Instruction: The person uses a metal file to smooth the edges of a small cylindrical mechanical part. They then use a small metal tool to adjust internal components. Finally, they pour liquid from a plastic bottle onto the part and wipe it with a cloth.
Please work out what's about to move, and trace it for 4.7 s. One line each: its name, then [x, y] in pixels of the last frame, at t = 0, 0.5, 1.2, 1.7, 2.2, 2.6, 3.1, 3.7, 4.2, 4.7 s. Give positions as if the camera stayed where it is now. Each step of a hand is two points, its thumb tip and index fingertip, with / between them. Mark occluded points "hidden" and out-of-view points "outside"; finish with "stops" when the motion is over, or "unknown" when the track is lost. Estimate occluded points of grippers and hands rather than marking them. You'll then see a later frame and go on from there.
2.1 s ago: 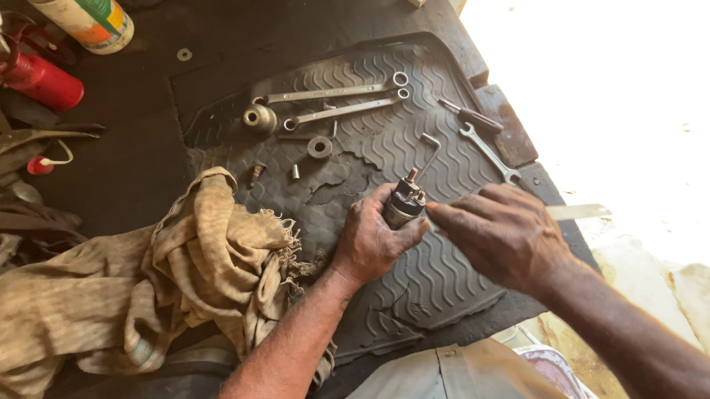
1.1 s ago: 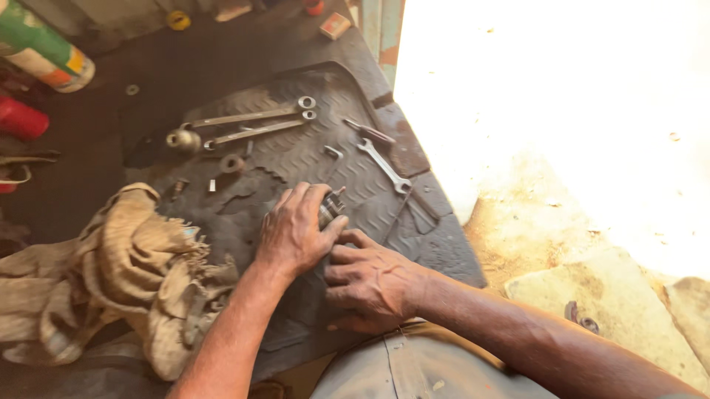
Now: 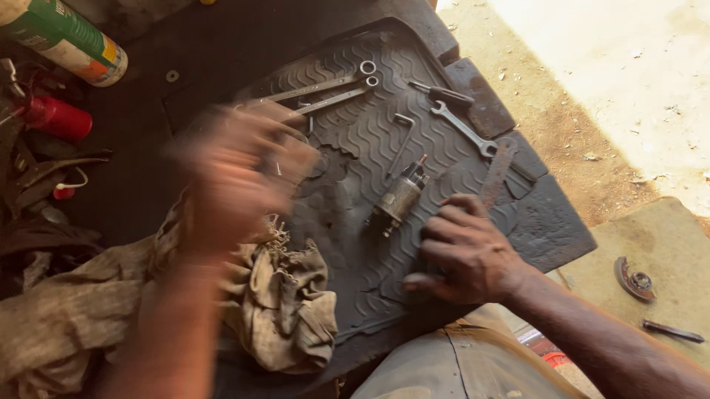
cylindrical metal starter solenoid: [399, 198] [399, 198] [399, 198] [399, 198] [399, 198] [399, 198] [399, 198] [378, 167] [433, 174] [445, 171]
clear plastic bottle with green cap: hidden hidden hidden hidden [137, 83] [484, 158] [532, 161] [554, 121] [548, 98] [559, 82]
left hand: [299, 145]/[280, 111] [168, 141]/[148, 137] unknown
right hand: [408, 287]/[435, 263] [421, 286]/[428, 232] [415, 292]/[427, 235] [414, 286]/[424, 232] [417, 250]/[430, 204] [508, 192]/[463, 186] [567, 152]/[512, 136] [573, 121]/[555, 101] [551, 98]/[542, 81] [544, 88]/[538, 76]

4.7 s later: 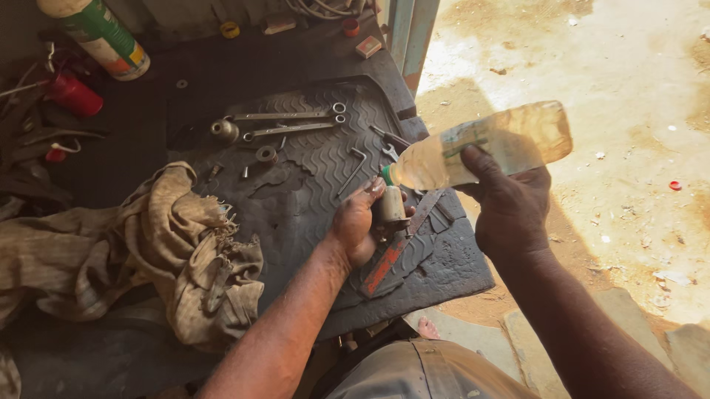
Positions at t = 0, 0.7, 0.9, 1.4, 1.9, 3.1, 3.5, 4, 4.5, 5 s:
cylindrical metal starter solenoid: [392, 206] [389, 216] [384, 206] [384, 202] [390, 202] [380, 204] [382, 202] [393, 191] stops
clear plastic bottle with green cap: [481, 147] [484, 129] [475, 137] [483, 128] [485, 138] [478, 158] [477, 127] [474, 123] [480, 117] [486, 122]
left hand: [375, 179]/[397, 178] [399, 159]/[408, 164] [385, 143]/[398, 157] [389, 158]/[393, 148] [396, 156]/[405, 153] [385, 182]/[383, 180] [375, 184]/[384, 173] [379, 168]/[380, 154] [385, 157]/[391, 153] [400, 172]/[398, 148]
right hand: [468, 149]/[468, 141] [472, 131]/[479, 120] [467, 138]/[472, 125] [471, 131]/[474, 118] [470, 145]/[471, 133] [465, 171]/[463, 156] [465, 139]/[465, 119] [459, 132]/[461, 114] [464, 130]/[466, 109] [472, 134]/[475, 115]

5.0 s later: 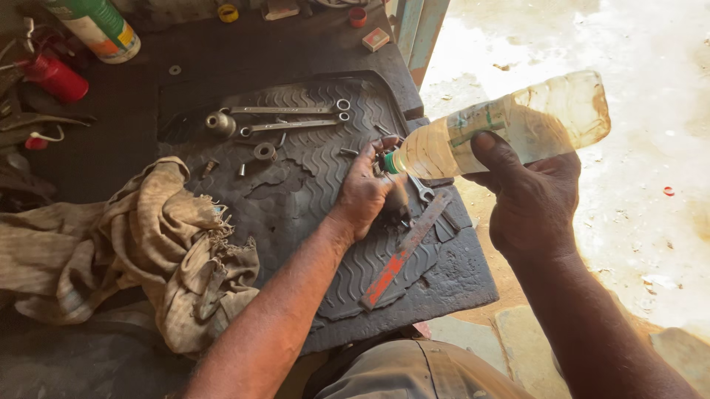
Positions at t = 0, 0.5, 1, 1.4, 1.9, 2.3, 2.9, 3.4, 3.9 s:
cylindrical metal starter solenoid: [396, 197] [389, 210] [392, 203] [395, 198] [375, 179] [365, 179] [332, 192] [346, 195] [363, 203]
clear plastic bottle with green cap: [500, 129] [502, 155] [502, 143] [501, 149] [505, 141] [485, 114] [451, 128] [423, 123] [438, 139]
left hand: [403, 172]/[402, 146] [396, 226]/[396, 192] [411, 207]/[412, 188] [410, 207]/[409, 192] [399, 180]/[395, 170] [386, 169]/[387, 165] [322, 165]/[325, 158] [335, 173]/[328, 166] [342, 183]/[349, 186]
right hand: [485, 142]/[489, 120] [487, 165]/[490, 145] [483, 156]/[487, 137] [482, 159]/[486, 143] [487, 149]/[488, 134] [465, 127]/[469, 107] [431, 140]/[432, 123] [407, 135]/[408, 117] [421, 150]/[425, 133]

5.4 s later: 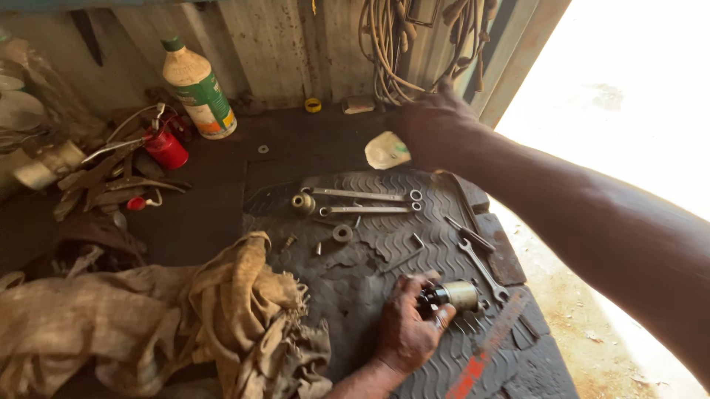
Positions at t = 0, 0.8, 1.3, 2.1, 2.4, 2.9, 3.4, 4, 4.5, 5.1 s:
cylindrical metal starter solenoid: [453, 296] [468, 305] [452, 302] stops
clear plastic bottle with green cap: [397, 144] [326, 126] [314, 125] stops
large dirty tan cloth: [200, 321] [200, 321] [200, 321] [187, 323] [204, 310] [254, 365] [270, 369] [279, 352] [298, 355] [324, 351]
left hand: [450, 308]/[434, 277] [470, 332]/[460, 298] [461, 321]/[446, 291] [268, 280]/[234, 254] [224, 263]/[216, 258] [330, 374]/[325, 324] outside [428, 355]/[407, 332] [444, 299]/[427, 305] [473, 319]/[457, 297]
right hand: [412, 163]/[383, 126] [331, 143]/[331, 140] [362, 226]/[343, 217] [485, 367]/[493, 360] [444, 365]/[451, 355] [339, 373]/[324, 359] [407, 305]/[389, 305] [513, 297]/[483, 299] [557, 302]/[546, 297] [538, 303]/[496, 279]

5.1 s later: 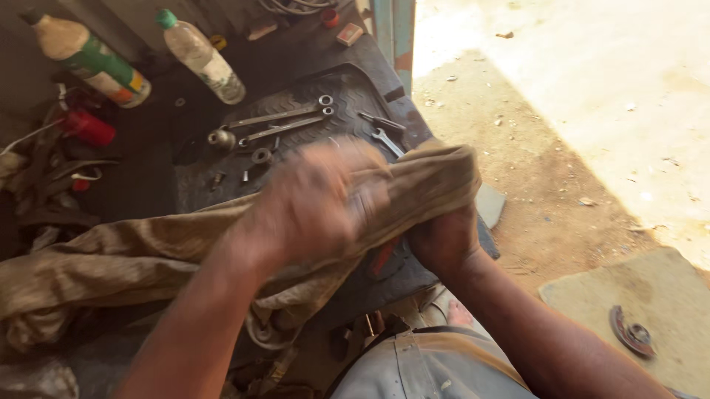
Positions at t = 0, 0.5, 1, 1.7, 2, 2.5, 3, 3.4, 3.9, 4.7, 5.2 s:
cylindrical metal starter solenoid: [363, 187] [363, 187] [363, 187] [363, 187] [363, 187] [363, 187] [351, 181] [337, 175] [315, 168] [331, 190] [330, 171]
large dirty tan cloth: [211, 246] [195, 257] [208, 262] [173, 261] [178, 258] [195, 261] [193, 265] [187, 262] [198, 254] [191, 256] [206, 256]
left hand: [381, 197]/[376, 185] [399, 188]/[429, 178] [400, 211]/[416, 243] [328, 229]/[349, 211] [259, 218]/[275, 198] [271, 246]/[285, 232] [286, 254]/[296, 243] [341, 179]/[357, 171] [363, 188]/[373, 183] [322, 176]/[345, 172] [318, 168]/[351, 160]
right hand: [457, 170]/[417, 160] [376, 179]/[384, 165] [379, 187]/[377, 174] [325, 197]/[303, 162] [269, 259]/[244, 238] [399, 192]/[361, 168] [383, 195]/[383, 172] [352, 205]/[343, 174] [360, 202]/[361, 172] [359, 205]/[351, 203] [382, 177]/[378, 188]

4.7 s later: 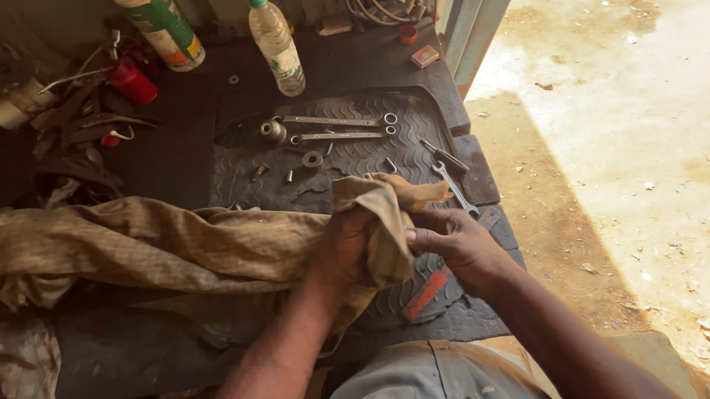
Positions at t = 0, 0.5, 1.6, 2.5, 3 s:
cylindrical metal starter solenoid: [404, 225] [404, 203] [376, 192] [380, 192] [372, 188]
large dirty tan cloth: [222, 249] [235, 254] [237, 248] [222, 237] [209, 233]
left hand: [367, 194]/[387, 192] [362, 182]/[395, 182] [335, 168]/[341, 159] [349, 155]/[356, 141] [343, 157]/[344, 136]
right hand: [402, 234]/[388, 227] [425, 209]/[415, 216] [385, 212]/[391, 182] [366, 200]/[375, 130] [360, 211]/[372, 123]

